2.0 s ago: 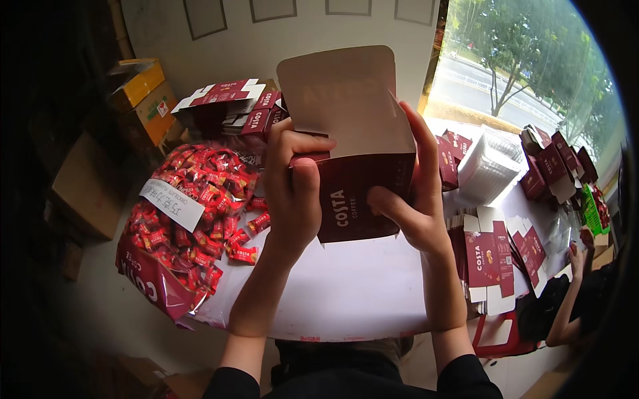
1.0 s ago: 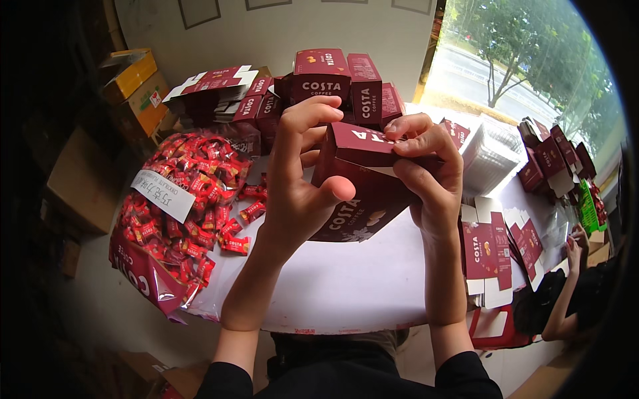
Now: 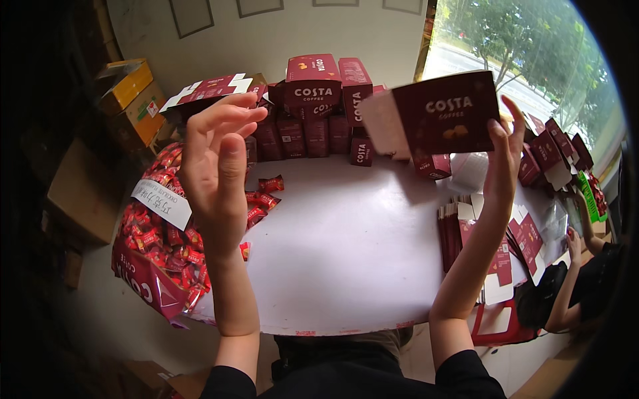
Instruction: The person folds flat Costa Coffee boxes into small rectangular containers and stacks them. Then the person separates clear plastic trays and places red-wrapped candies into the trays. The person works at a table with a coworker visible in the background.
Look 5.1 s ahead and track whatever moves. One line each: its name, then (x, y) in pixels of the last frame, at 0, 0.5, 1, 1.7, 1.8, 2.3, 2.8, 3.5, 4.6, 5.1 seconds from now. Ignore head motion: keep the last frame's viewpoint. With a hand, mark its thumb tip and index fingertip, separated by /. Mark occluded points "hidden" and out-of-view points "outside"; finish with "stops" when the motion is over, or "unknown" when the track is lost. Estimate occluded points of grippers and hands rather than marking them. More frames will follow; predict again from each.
maroon Costa Coffee box: (439, 115) (405, 114) (412, 128) stops
maroon Costa Coffee box: (489, 251) (489, 251) (489, 251) (434, 135) (344, 126) (278, 130) (327, 168) (341, 189) (310, 210) (410, 70)
left hand: (233, 132)/(244, 111) (251, 134)/(259, 118) (266, 128)/(273, 112) (290, 119)/(274, 80) (255, 124)/(248, 98) (221, 170)/(196, 110) (328, 163)/(283, 83) (364, 184)/(301, 109) (326, 196)/(319, 168) (249, 158)/(253, 117)
right hand: (488, 118)/(500, 96) (406, 145)/(430, 108) (481, 222)/(497, 203) (485, 184)/(492, 172) (428, 182)/(435, 163) (301, 219)/(355, 117) (347, 185)/(403, 83) (389, 177)/(404, 148) (348, 220)/(325, 152) (416, 101)/(465, 74)

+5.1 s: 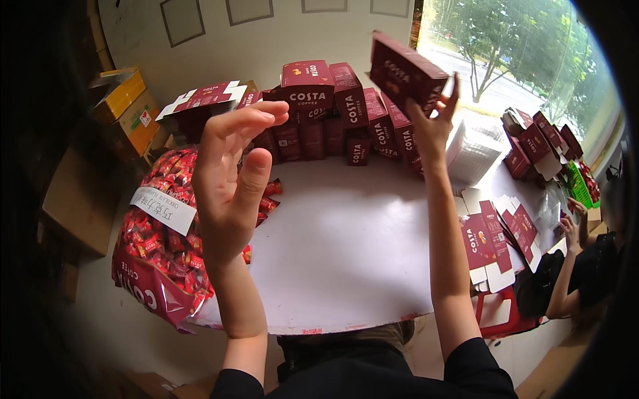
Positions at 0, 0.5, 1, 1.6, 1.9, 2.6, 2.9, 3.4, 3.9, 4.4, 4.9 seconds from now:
maroon Costa Coffee box: (405, 73) (374, 94) stops
maroon Costa Coffee box: (484, 240) (484, 240) (476, 236) (325, 135) (290, 129) (349, 171) (360, 156) (369, 175) (350, 176) (347, 151) (339, 47)
left hand: (269, 152)/(268, 116) (344, 272)/(325, 218) outside (250, 127)/(259, 109) (246, 134)/(194, 102) (342, 163)/(318, 147) (368, 194)/(317, 130) (346, 191)/(320, 109) (309, 166)/(307, 133) (290, 166)/(268, 119) (210, 146)/(215, 123)
right hand: (410, 102)/(455, 75) (411, 159)/(424, 127) (487, 250)/(511, 240) (404, 184)/(411, 158) (322, 191)/(379, 98) (374, 164)/(375, 127) (402, 142)/(435, 87) (382, 156)/(393, 137) (370, 181)/(357, 159) (404, 157)/(410, 119) (343, 70)/(362, 29)

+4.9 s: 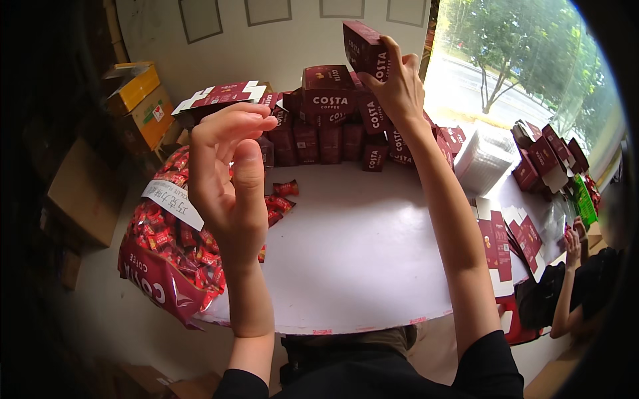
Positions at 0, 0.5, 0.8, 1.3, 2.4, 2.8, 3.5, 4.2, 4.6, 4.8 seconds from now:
maroon Costa Coffee box: (492, 242) (489, 245) (488, 246) (438, 160) (424, 144) (427, 148) (413, 174) (410, 173) (331, 193) (269, 156)
left hand: (249, 140)/(254, 117) (266, 132)/(271, 116) (293, 128)/(297, 117) (380, 179)/(373, 154) (377, 168)/(354, 131) (400, 191)/(363, 141) (388, 194)/(374, 114) (394, 186)/(382, 163) (279, 154)/(270, 120) (121, 186)/(118, 151)
right hand: (365, 76)/(385, 38) (433, 193)/(439, 153) (491, 262)/(515, 249) (476, 193)/(491, 175) (405, 171)/(431, 108) (431, 156)/(449, 116) (410, 158)/(423, 143) (403, 193)/(417, 172) (356, 197)/(378, 179) (302, 169)/(329, 164)

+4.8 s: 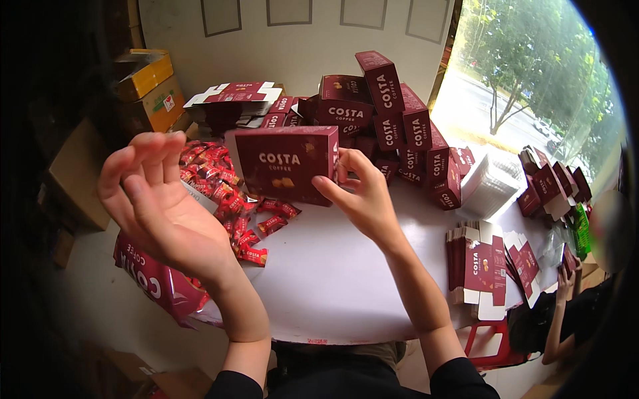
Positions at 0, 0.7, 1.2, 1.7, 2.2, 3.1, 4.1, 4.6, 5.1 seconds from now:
maroon Costa Coffee box: (286, 165) (282, 110) stops
maroon Costa Coffee box: (484, 267) (484, 267) (484, 267) (430, 155) (359, 139) (419, 190) (401, 211) (395, 204) (276, 99)
left hand: (134, 181)/(133, 143) (104, 219)/(98, 175) (280, 163)/(280, 132) (350, 153)/(323, 112) (298, 144)/(275, 121) (420, 218)/(385, 178) (389, 189)/(376, 140) (399, 198)/(387, 180) (168, 147)/(163, 114)
right hand: (316, 179)/(342, 178) (314, 200)/(305, 190) (483, 290)/(506, 279) (459, 195)/(473, 174) (362, 193)/(407, 134) (437, 175)/(446, 152) (424, 200)/(411, 187) (398, 203)/(410, 189) (309, 117)/(296, 124)

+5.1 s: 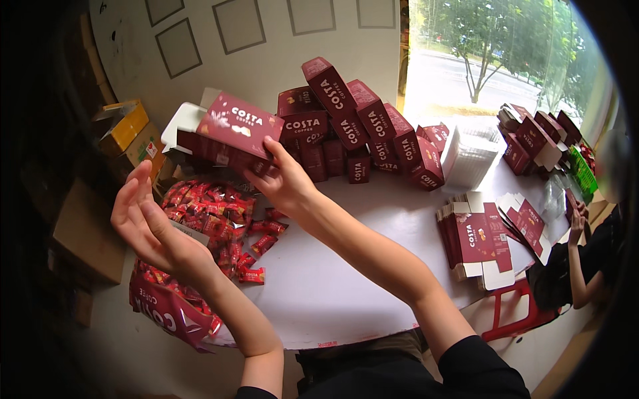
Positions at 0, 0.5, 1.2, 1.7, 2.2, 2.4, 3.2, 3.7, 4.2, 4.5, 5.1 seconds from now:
maroon Costa Coffee box: (235, 130) (253, 107) stops
maroon Costa Coffee box: (482, 237) (482, 237) (481, 238) (470, 156) (321, 182) (319, 183) (379, 179) (376, 177) (373, 191) (361, 190) (364, 197)
left hand: (143, 199)/(133, 173) (156, 183)/(147, 156) (329, 187)/(330, 165) (325, 183)/(317, 145) (214, 194)/(201, 175) (221, 183)/(202, 166) (340, 202)/(317, 177) (350, 218)/(295, 150) (351, 207)/(341, 159) (335, 201)/(333, 177) (348, 186)/(335, 174)
right hand: (267, 138)/(259, 146) (244, 143)/(244, 144) (490, 258)/(508, 253) (488, 209)/(498, 191) (360, 197)/(370, 154) (359, 194)/(367, 160) (361, 189)/(373, 176) (368, 195)/(381, 163) (377, 179)/(383, 177) (393, 220)/(371, 193) (361, 192)/(366, 146)

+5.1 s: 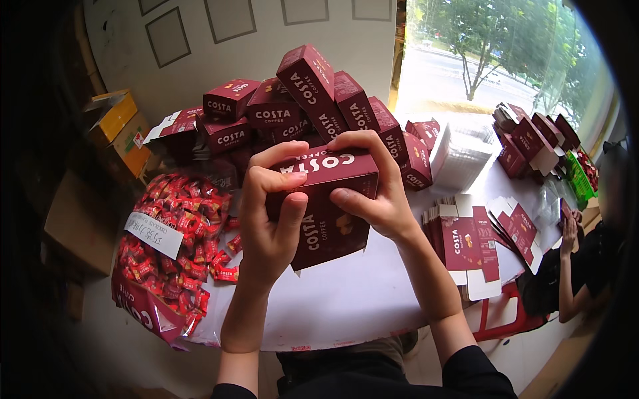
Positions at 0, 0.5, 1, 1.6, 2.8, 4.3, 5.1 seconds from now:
maroon Costa Coffee box: (321, 207) (246, 188) (251, 78) (241, 81) stops
maroon Costa Coffee box: (469, 244) (469, 244) (469, 244) (469, 238) (262, 177) (331, 203) (324, 198)
left hand: (307, 192)/(296, 177) (128, 224)/(121, 201) (92, 250)/(86, 228) (160, 203)/(160, 192) (198, 187)/(195, 137) (306, 223)/(281, 134) (283, 203)/(291, 177)
right hand: (326, 197)/(335, 145) (291, 183)/(307, 181) (238, 76)/(243, 89) (471, 252)/(501, 232) (290, 224)/(336, 137) (342, 174)/(360, 150) (337, 187)/(331, 185)

